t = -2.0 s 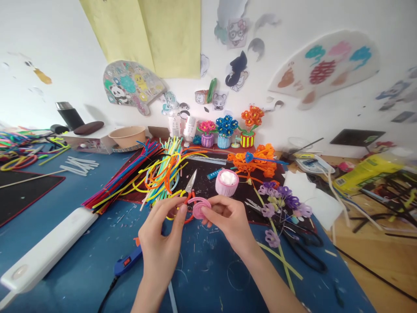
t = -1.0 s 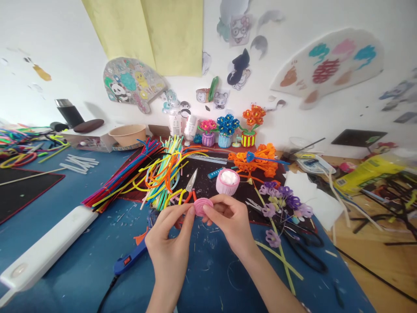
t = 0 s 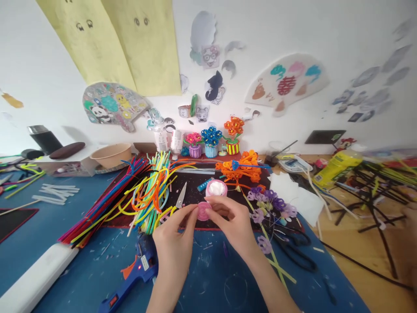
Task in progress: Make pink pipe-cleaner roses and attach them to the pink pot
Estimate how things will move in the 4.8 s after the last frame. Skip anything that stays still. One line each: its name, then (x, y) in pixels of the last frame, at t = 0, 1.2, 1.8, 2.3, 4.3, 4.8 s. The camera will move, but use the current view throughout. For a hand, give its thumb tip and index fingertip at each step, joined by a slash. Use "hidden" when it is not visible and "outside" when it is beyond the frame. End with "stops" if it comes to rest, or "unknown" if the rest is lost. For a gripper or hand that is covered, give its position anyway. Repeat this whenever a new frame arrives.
pink pipe-cleaner spiral: (204, 211) (211, 207) (214, 199) (214, 199) (224, 157) (221, 155)
left hand: (196, 212)/(198, 208) (206, 201)/(210, 204) (208, 193)/(212, 196) (209, 193)/(211, 196) (217, 152)/(220, 153) (214, 150)/(217, 154)
right hand: (205, 210)/(204, 202) (211, 203)/(209, 202) (224, 187)/(217, 196) (217, 193)/(216, 199) unknown

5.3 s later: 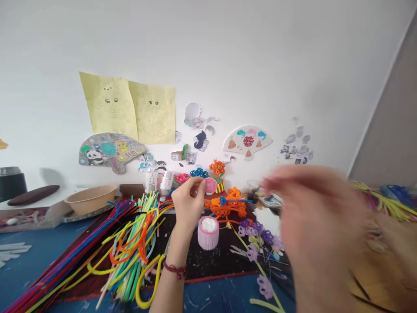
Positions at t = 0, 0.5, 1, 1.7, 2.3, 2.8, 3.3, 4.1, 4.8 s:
left hand: (204, 182)/(206, 184) (212, 181)/(214, 181) (209, 182)/(212, 179) (206, 183)/(210, 182) (208, 183)/(211, 183) (207, 181)/(210, 179) (208, 181)/(210, 174) (210, 181)/(213, 176) (213, 181)/(219, 180)
right hand: (271, 179)/(261, 171) (215, 178)/(213, 179) (216, 178)/(214, 175) (216, 180)/(216, 183) (215, 182)/(215, 184) (212, 183)/(212, 187) (213, 183)/(213, 184) (217, 179)/(217, 180) (216, 179)/(214, 180)

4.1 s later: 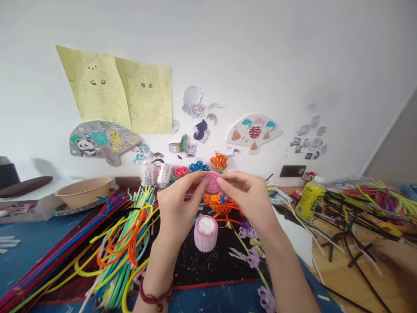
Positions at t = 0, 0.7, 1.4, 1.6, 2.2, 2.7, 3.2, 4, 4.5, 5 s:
pink pipe-cleaner spiral: (212, 183) (214, 187) (217, 188) (219, 188) (218, 187) (217, 182) (220, 186) (219, 187) (217, 184) (223, 197)
left hand: (206, 182)/(210, 177) (210, 183)/(218, 181) (214, 184)/(220, 182) (214, 184)/(219, 183) (214, 182)/(220, 182) (211, 180)/(215, 175) (215, 181)/(224, 181) (215, 182)/(223, 182) (209, 179)/(207, 171) (215, 189)/(218, 175)
right hand: (215, 181)/(215, 180) (215, 180)/(212, 180) (218, 179)/(216, 180) (216, 177)/(216, 179) (218, 176)/(217, 177) (217, 179)/(216, 176) (218, 176)/(218, 176) (218, 176)/(217, 178) (218, 180)/(218, 180) (227, 194)/(222, 190)

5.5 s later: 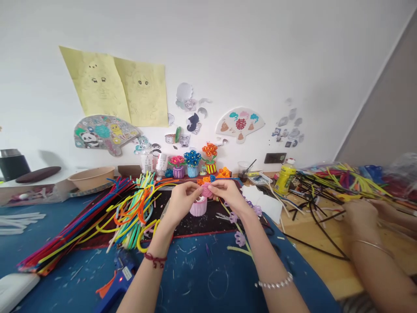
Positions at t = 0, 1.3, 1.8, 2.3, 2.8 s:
pink pipe-cleaner spiral: (207, 190) (219, 193) (212, 203) stops
left hand: (206, 189)/(204, 194) (90, 195)/(88, 201) (64, 253)/(53, 257) (82, 258)/(79, 246) (65, 232)/(63, 234)
right hand: (208, 187)/(206, 190) (219, 189)/(218, 190) (210, 198)/(209, 201) (209, 200)/(210, 203) (209, 203)/(209, 204)

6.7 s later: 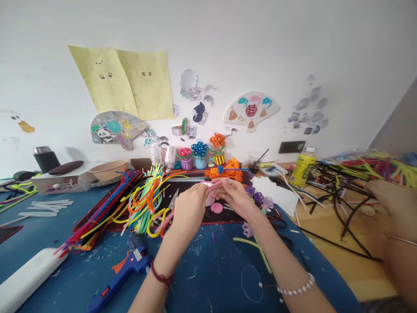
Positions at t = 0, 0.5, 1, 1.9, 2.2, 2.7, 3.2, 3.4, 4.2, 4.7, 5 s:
pink pipe-cleaner spiral: (217, 208) (216, 208) (218, 187) (216, 191) (215, 192) (216, 193) (216, 195) (218, 195) (224, 185) (220, 189) (216, 190)
long pink pipe cleaner: (186, 198) (181, 194) (183, 199) (183, 202) (183, 203) (183, 204) (183, 206) (184, 206) (189, 216) (187, 217) (183, 216)
left hand: (208, 190)/(208, 192) (205, 188)/(205, 188) (201, 188)/(207, 185) (202, 190)/(204, 195) (202, 191)/(205, 195) (202, 191)/(205, 196) (203, 192)/(206, 197) (203, 192)/(206, 195) (218, 186)/(221, 191) (217, 188)/(219, 192) (213, 188)/(214, 189)
right hand: (221, 180)/(210, 185) (215, 212)/(217, 207) (216, 186)/(217, 185) (217, 186)/(216, 188) (216, 188)/(215, 189) (216, 188)/(215, 190) (215, 190)/(216, 193) (216, 190)/(217, 192) (227, 179)/(228, 181) (221, 184)/(220, 185) (219, 186)/(218, 187)

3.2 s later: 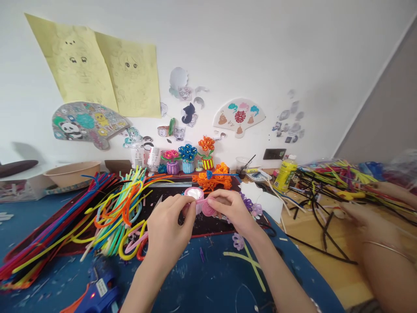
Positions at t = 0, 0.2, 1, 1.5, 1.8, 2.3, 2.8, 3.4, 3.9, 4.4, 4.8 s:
pink pipe-cleaner spiral: (208, 207) (211, 207) (219, 195) (214, 200) (209, 201) (208, 206) (206, 207) (206, 206) (206, 206) (210, 206) (213, 201)
long pink pipe cleaner: (168, 221) (168, 221) (175, 234) (173, 235) (167, 234) (165, 231) (165, 231) (166, 230) (165, 230) (167, 234) (177, 232)
left hand: (192, 203)/(196, 209) (193, 203)/(196, 206) (210, 196)/(213, 202) (209, 198)/(210, 203) (205, 198)/(205, 199) (198, 199)/(202, 198) (199, 200)/(203, 198) (198, 200)/(202, 199) (198, 201)/(203, 199) (201, 200)/(203, 199) (197, 215)/(202, 220)
right hand: (206, 200)/(206, 203) (207, 199)/(208, 202) (221, 187)/(221, 189) (213, 194)/(212, 195) (211, 196)/(209, 197) (208, 202)/(208, 201) (207, 202)/(207, 202) (207, 202)/(207, 201) (207, 201)/(207, 201) (210, 199)/(211, 202) (213, 195)/(213, 196)

